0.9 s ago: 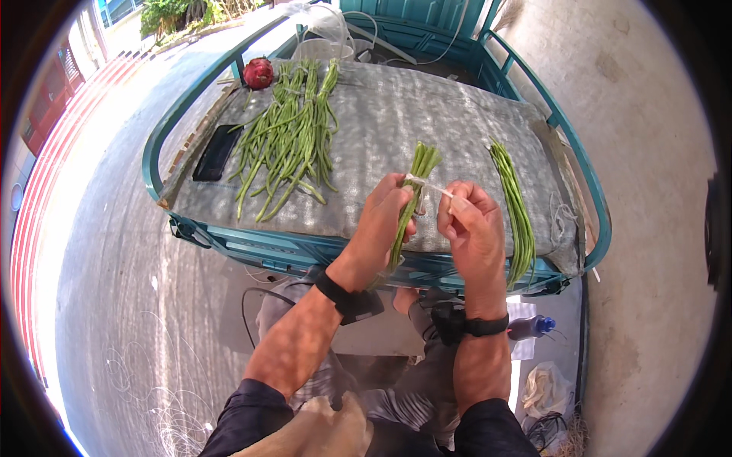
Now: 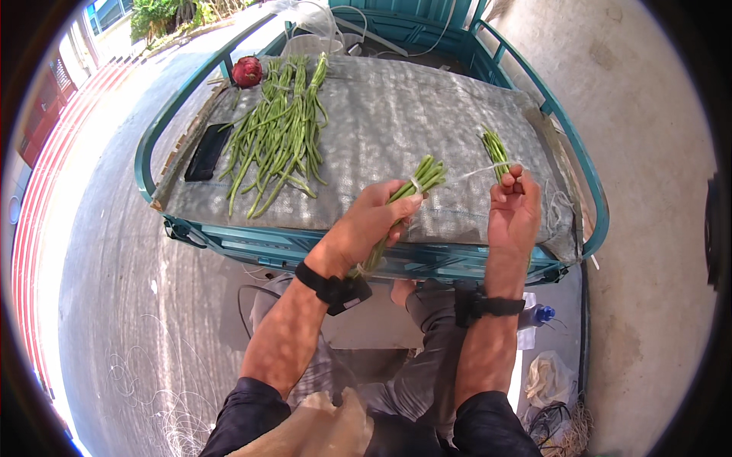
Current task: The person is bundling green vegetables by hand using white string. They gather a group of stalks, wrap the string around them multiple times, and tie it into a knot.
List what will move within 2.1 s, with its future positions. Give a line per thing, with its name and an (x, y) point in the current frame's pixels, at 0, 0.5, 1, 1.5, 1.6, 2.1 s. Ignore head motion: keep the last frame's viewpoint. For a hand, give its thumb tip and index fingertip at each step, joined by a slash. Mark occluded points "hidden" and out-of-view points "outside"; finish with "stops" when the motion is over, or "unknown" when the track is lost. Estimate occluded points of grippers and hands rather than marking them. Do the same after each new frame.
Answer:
tied bundle of green beans: (396, 217) (383, 209) (392, 224) (329, 202) (321, 200) (314, 202)
piece of white string: (460, 177) (461, 165) (489, 170) (468, 185) (463, 189) (463, 189)
left hand: (420, 199)/(425, 201) (397, 170)/(415, 176) (414, 181)/(437, 194) (303, 133)/(354, 127) (289, 132)/(336, 125) (277, 132)/(316, 121)
right hand: (527, 174)/(522, 171) (538, 176)/(532, 169) (556, 176)/(555, 180) (465, 193)/(467, 190) (423, 228)/(424, 217) (383, 258)/(390, 248)

